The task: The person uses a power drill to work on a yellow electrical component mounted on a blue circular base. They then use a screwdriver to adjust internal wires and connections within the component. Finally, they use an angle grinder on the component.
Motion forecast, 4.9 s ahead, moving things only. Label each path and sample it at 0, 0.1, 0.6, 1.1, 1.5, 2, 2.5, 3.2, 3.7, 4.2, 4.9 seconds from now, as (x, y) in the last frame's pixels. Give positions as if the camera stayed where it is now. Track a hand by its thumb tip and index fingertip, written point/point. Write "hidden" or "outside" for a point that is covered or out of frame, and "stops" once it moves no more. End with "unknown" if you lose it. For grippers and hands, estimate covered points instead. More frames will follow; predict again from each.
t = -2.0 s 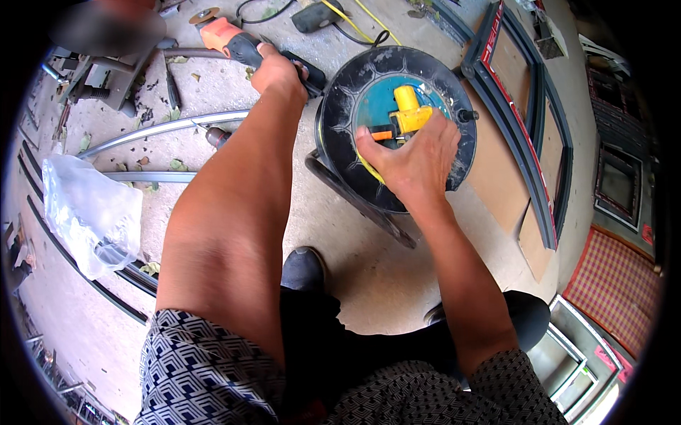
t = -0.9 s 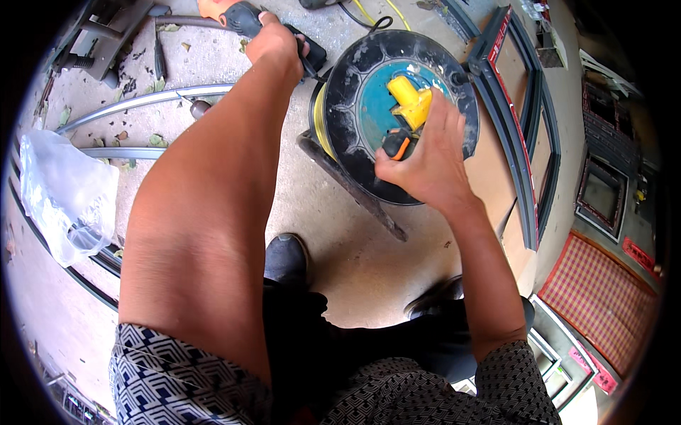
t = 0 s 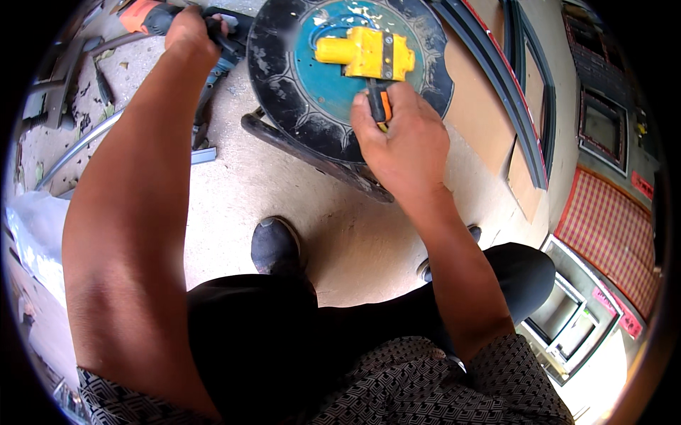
orange and black plug on yellow cord: (380, 105) (384, 106) (376, 106) (374, 110) (375, 110) (367, 112) (368, 126) (387, 106) (381, 108) (368, 106) (367, 105)
right hand: (360, 105)/(387, 107) (368, 102)/(393, 109) (363, 106)/(386, 118) (361, 110)/(385, 121) (364, 110)/(389, 117) (356, 116)/(383, 124) (358, 130)/(382, 132) (376, 122)/(402, 94) (370, 127)/(393, 105) (366, 120)/(389, 122) (366, 115)/(381, 122)

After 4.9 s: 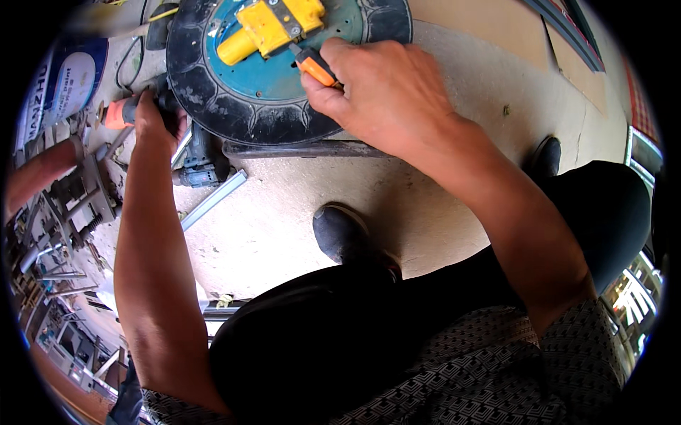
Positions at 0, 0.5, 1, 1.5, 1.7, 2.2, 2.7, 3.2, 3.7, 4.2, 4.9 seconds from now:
orange and black angle grinder: (130, 110) (127, 107) (120, 123) stops
black and blue cable reel with yellow socket: (285, 48) (285, 48) (284, 42) (287, 45) (289, 44) (288, 45) (294, 43) (301, 42) (295, 44) stops
left hand: (151, 85)/(170, 91) (153, 84)/(152, 108) (187, 3)/(179, 5) outside outside/(194, 1) outside/(192, 7) outside/(202, 4) outside/(206, 3) outside/(202, 11) (205, 4)/(196, 19) outside/(200, 15)
right hand: (317, 79)/(344, 73) (305, 79)/(333, 71) (305, 83)/(335, 77) (309, 80)/(343, 79) (308, 80)/(344, 79) (310, 74)/(349, 78) (305, 75)/(346, 77) (311, 71)/(354, 76) (307, 67)/(351, 70) (301, 63)/(345, 69) (300, 66)/(345, 76)

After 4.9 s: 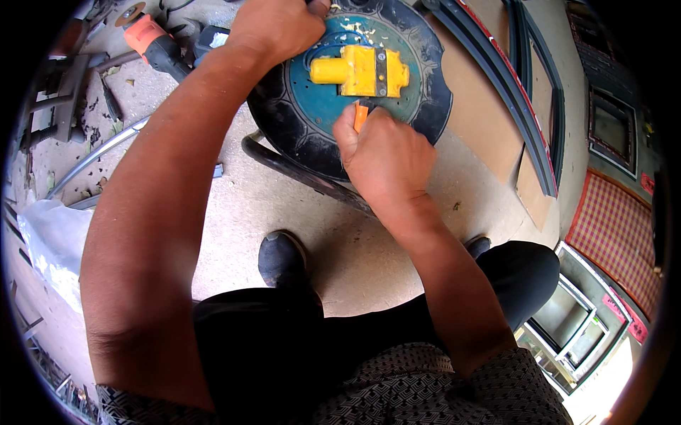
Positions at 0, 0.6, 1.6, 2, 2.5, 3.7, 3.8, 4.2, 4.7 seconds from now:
orange and black angle grinder: (163, 53) (163, 53) (163, 53) (163, 45) (135, 49) (150, 47) stops
orange and black plug on yellow cord: (362, 115) (368, 113) (365, 118) (365, 121) (363, 120) (360, 124) (361, 123) (363, 123) (348, 149)
left hand: (320, 0)/(296, 4) (313, 9)/(286, 8) (180, 52)/(149, 75) (196, 56)/(184, 76) (163, 55)/(173, 63) (188, 48)/(187, 54) stops
right hand: (348, 113)/(371, 138) (358, 115)/(384, 130) (352, 116)/(376, 135) (354, 117)/(376, 136) (352, 118)/(375, 136) (352, 122)/(373, 139) (352, 121)/(373, 139) (355, 125)/(377, 139) (337, 153)/(359, 155)

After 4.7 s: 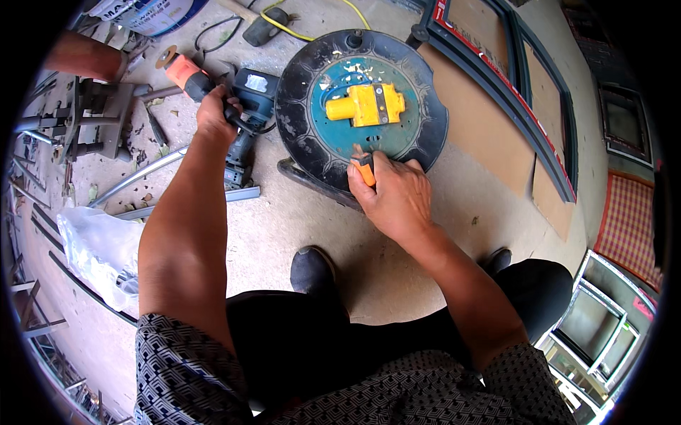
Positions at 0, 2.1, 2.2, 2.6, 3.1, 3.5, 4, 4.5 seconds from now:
orange and black angle grinder: (198, 86) (202, 87) (201, 86) (195, 80) (200, 64) (207, 66) (185, 77) (203, 49)
black and blue cable reel with yellow socket: (361, 115) (361, 115) (361, 115) (351, 112) (335, 105) (319, 99) (361, 114) (361, 114)
orange and black plug on yellow cord: (364, 168) hidden hidden hidden hidden hidden outside outside
left hand: (225, 85)/(223, 90) (234, 92)/(231, 96) (233, 91)/(232, 94) (229, 79)/(229, 82) (231, 60)/(232, 64) (237, 62)/(238, 67) (218, 82)/(220, 87) (228, 77)/(225, 83)

